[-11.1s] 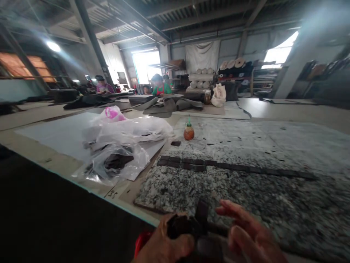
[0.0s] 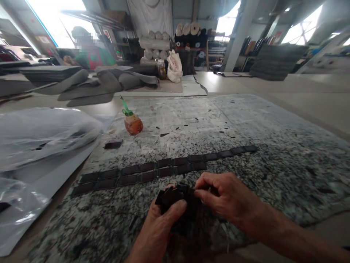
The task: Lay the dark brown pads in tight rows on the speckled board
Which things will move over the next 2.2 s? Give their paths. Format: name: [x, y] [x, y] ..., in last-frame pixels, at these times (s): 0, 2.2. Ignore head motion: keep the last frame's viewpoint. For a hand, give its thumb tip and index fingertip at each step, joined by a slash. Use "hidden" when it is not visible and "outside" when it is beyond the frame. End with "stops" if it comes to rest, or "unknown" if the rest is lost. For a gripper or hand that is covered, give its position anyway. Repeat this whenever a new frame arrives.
dark brown pad: [191, 191] [213, 165]
right hand: [200, 192]/[198, 197] [224, 161]/[221, 161]

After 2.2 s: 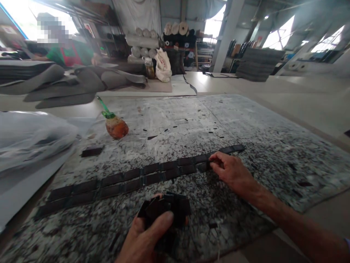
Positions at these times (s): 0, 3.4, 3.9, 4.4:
right hand: [214, 163]/[211, 162] [245, 152]/[246, 151] [239, 150]/[238, 150] [239, 153]/[240, 153]

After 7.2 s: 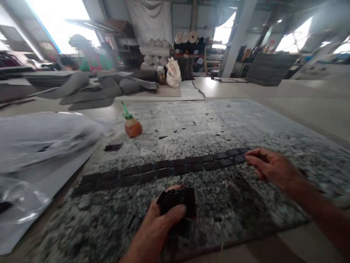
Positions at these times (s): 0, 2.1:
right hand: [243, 158]/[243, 159] [228, 182]/[214, 174]

